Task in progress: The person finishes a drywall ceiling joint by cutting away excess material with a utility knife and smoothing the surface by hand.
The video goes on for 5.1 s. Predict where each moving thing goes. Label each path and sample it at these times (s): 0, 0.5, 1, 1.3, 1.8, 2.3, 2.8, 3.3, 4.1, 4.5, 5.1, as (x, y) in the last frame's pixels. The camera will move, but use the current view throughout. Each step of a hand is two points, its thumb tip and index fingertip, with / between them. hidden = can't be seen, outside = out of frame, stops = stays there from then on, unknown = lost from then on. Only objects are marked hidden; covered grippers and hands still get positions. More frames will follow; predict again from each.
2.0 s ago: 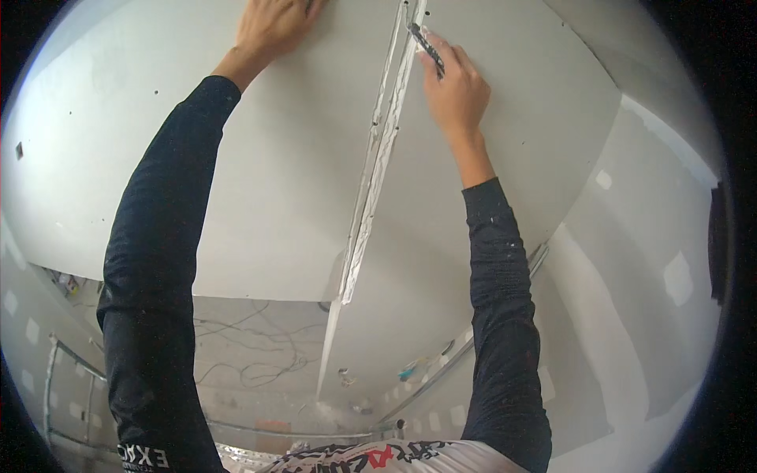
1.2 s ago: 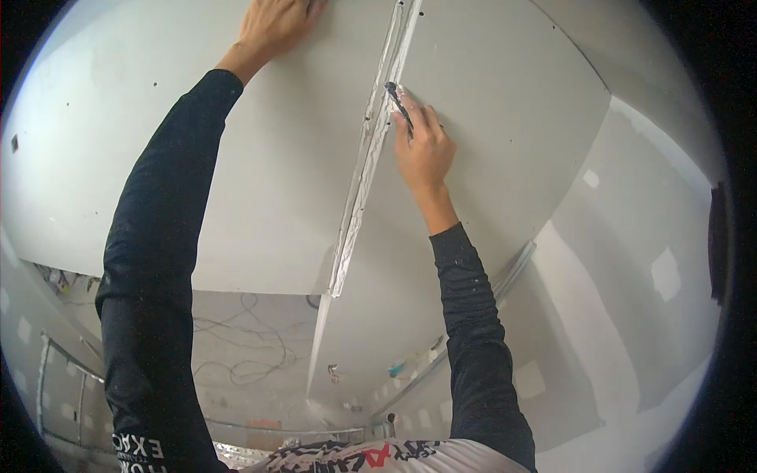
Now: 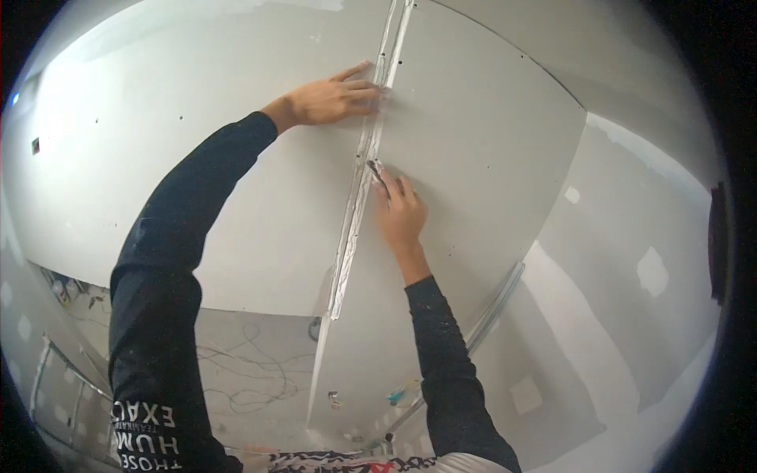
black and yellow utility knife: (378, 179) (411, 81) (400, 68) (402, 70) (404, 71) (390, 114) (396, 95) (397, 100) (386, 146) (375, 175) (378, 163)
left hand: (353, 107)/(380, 109) (349, 70)/(358, 52) (331, 50)/(336, 29) (333, 51)/(338, 30) (343, 61)/(351, 35) (354, 72)/(369, 50) (339, 59)/(350, 32) (341, 59)/(353, 32) (346, 59)/(360, 35) (348, 101)/(366, 97) (335, 58)/(344, 37)
right hand: (380, 182)/(384, 164) (408, 83)/(411, 68) (397, 71)/(397, 58) (398, 72)/(400, 59) (397, 73)/(398, 60) (388, 116)/(389, 102) (393, 97)/(394, 84) (395, 106)/(398, 90) (382, 146)/(382, 128) (376, 175)/(375, 161) (377, 164)/(378, 149)

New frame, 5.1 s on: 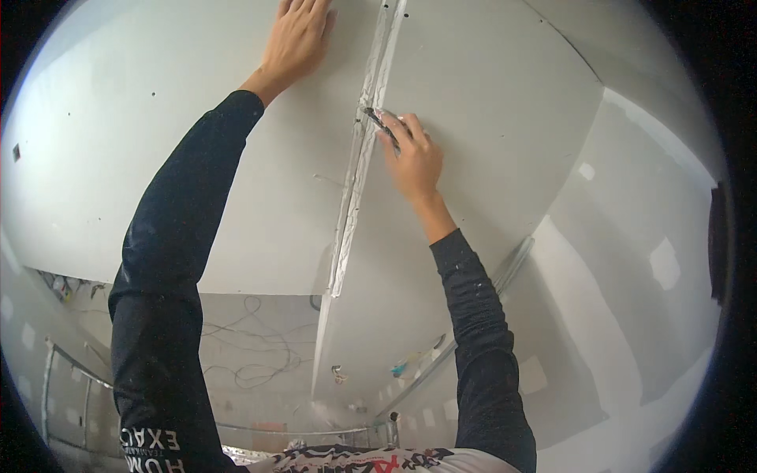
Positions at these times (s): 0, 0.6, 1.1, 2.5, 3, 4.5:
black and yellow utility knife: (383, 129) (379, 145) (380, 148) (376, 143) (379, 159) (399, 409)
left hand: (331, 11)/outside (331, 11)/outside (329, 14)/outside (348, 19)/outside (360, 15)/outside (331, 156)/(367, 133)
right hand: (382, 131)/(383, 113) (374, 145)/(380, 128) (377, 147)/(381, 131) (378, 149)/(378, 132) (373, 161)/(376, 145) (394, 411)/(399, 407)

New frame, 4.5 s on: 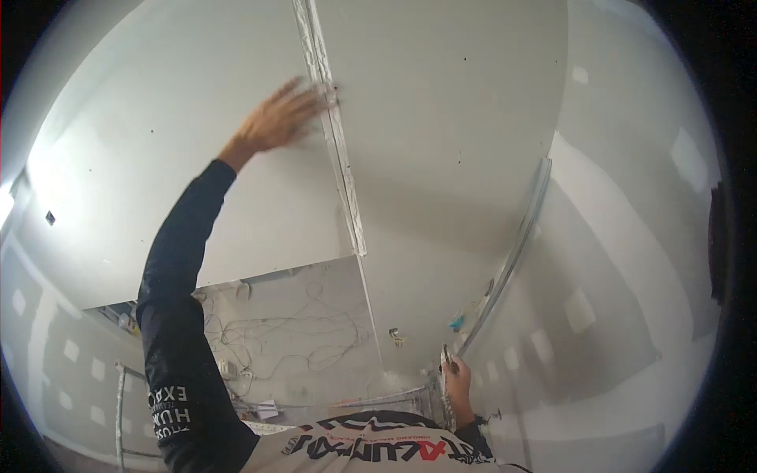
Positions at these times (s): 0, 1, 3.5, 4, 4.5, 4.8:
black and yellow utility knife: (448, 359) (457, 370) (417, 335) (417, 342) (404, 326) (349, 253)
left hand: (314, 128)/(335, 98) (332, 240)/(348, 224) unknown
right hand: (443, 361)/(449, 357) (453, 374)/(458, 368) (410, 333)/(417, 324) (410, 340)/(418, 332) (392, 323)/(406, 314) (344, 256)/(359, 243)

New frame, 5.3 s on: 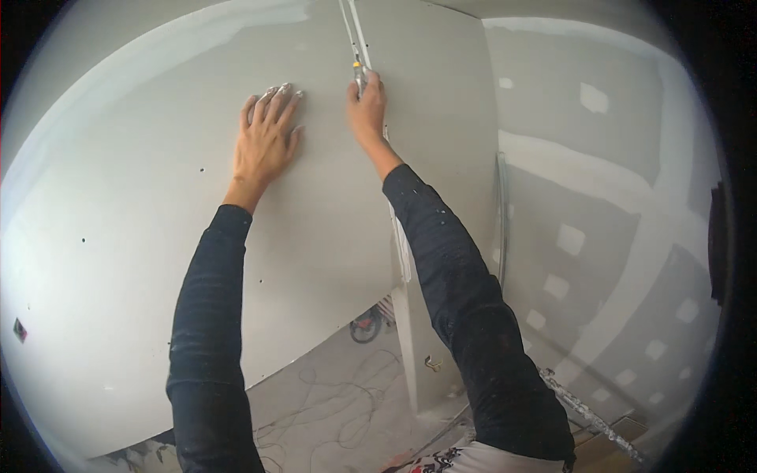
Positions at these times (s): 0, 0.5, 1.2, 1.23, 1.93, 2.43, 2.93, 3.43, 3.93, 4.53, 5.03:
black and yellow utility knife: (358, 74) (347, 59) (356, 76) (354, 78) (347, 68) (355, 86) (343, 66) (349, 80) (355, 104) (350, 94) (358, 118)
left hand: (298, 121)/(301, 88) (331, 89)/(344, 60) (332, 102)/(349, 75) (333, 105)/(350, 78) (335, 97)/(349, 67) (341, 116)/(359, 87) (338, 101)/(348, 69) (342, 109)/(351, 81) (345, 134)/(357, 108) (347, 130)/(354, 101) (350, 143)/(359, 118)
right hand: (352, 81)/(366, 66) (342, 67)/(354, 54) (348, 80)/(363, 71) (349, 86)/(363, 77) (341, 80)/(355, 66) (347, 97)/(362, 83) (338, 79)/(357, 64) (340, 91)/(361, 80) (345, 120)/(367, 105) (342, 113)/(366, 92) (346, 136)/(370, 116)

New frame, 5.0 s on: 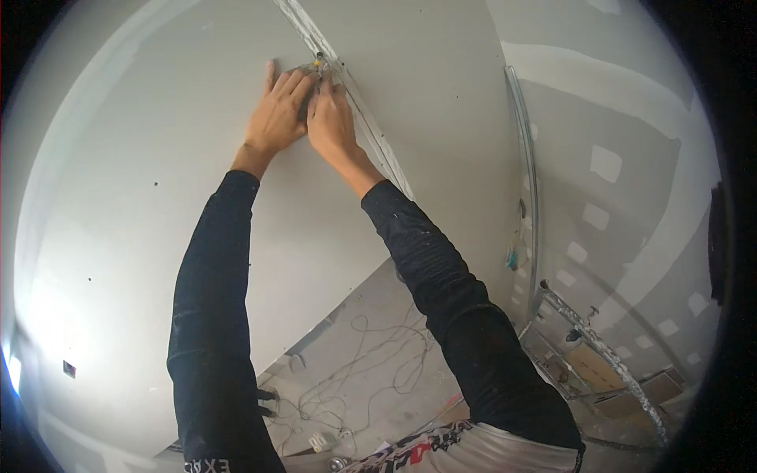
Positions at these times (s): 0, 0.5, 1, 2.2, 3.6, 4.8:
black and yellow utility knife: (318, 69) (301, 51) (327, 83) (435, 231) (315, 71) (321, 82)
left hand: (315, 98)/(316, 68) (301, 90)/(299, 56) (318, 105)/(322, 78) (337, 131)/(349, 106) (298, 101)/(312, 68) (315, 111)/(320, 81)
right hand: (311, 92)/(332, 61) (292, 77)/(315, 47) (318, 101)/(338, 74) (425, 237)/(431, 220) (300, 90)/(322, 63) (310, 107)/(332, 78)

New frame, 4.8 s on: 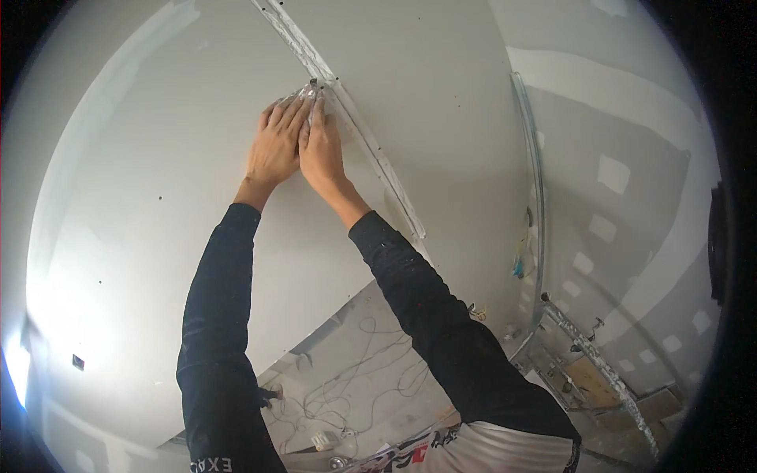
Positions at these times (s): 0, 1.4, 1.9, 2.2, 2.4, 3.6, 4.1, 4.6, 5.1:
black and yellow utility knife: (312, 95) (543, 344) (557, 316) (565, 311) (567, 315) (569, 317) (574, 320) stops
left hand: (306, 124)/(310, 94) (323, 115)/(321, 81) unknown
right hand: (302, 120)/(323, 90) (539, 354)/(545, 337) (556, 323)/(559, 314) (562, 324)/(567, 309) (565, 323)/(569, 306) (564, 324)/(567, 307) (568, 326)/(572, 314) stops

